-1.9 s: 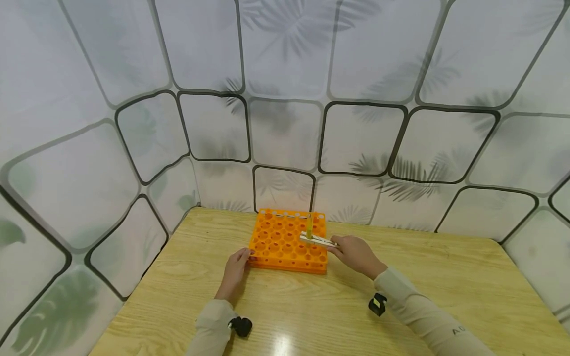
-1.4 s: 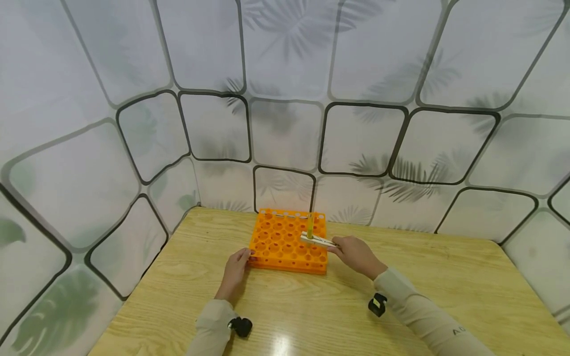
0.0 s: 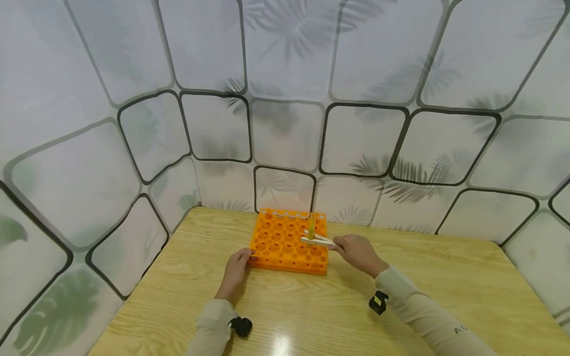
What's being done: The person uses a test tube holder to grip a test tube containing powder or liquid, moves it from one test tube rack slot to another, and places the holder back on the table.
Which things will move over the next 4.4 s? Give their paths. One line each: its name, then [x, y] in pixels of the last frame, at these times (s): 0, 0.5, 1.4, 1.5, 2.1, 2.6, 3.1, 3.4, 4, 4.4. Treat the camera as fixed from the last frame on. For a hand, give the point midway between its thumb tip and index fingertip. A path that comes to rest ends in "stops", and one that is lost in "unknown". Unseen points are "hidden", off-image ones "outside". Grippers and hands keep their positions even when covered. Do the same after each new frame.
pale wooden test tube holder clamp: [322, 240] [322, 239] [324, 235] [324, 234] [324, 229] [324, 227] [324, 223] [324, 221] [324, 217] [324, 216]
right hand: [335, 250] [336, 248] [337, 244] [337, 244] [339, 240] [340, 237] [339, 234] [341, 232] [341, 229] [341, 227]

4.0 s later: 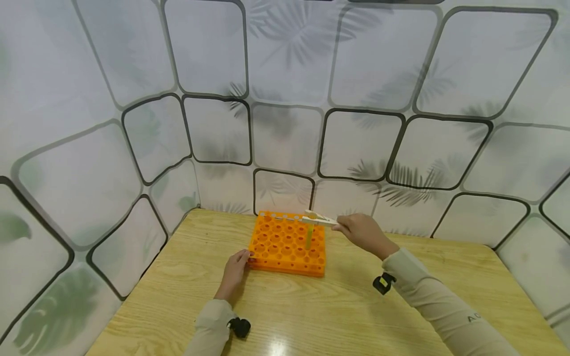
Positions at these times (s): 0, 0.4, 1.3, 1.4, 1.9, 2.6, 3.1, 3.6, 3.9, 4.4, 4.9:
pale wooden test tube holder clamp: [322, 220] [322, 218] [324, 217] [324, 217] [325, 216] [331, 214] [336, 215] [342, 218] [347, 220] [361, 222] [371, 222]

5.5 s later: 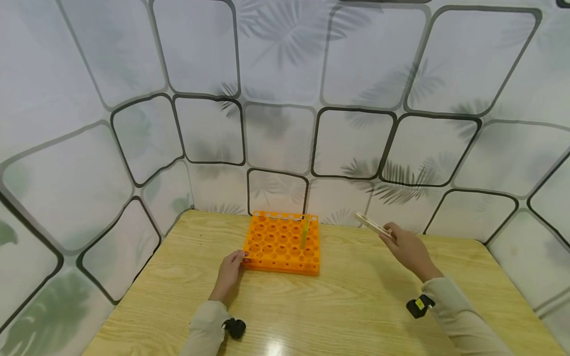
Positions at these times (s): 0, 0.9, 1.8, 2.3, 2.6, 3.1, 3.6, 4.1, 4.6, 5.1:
pale wooden test tube holder clamp: [374, 225] [375, 244] [374, 253] stops
right hand: [379, 233] [381, 252] [379, 260] [380, 261] [379, 261] stops

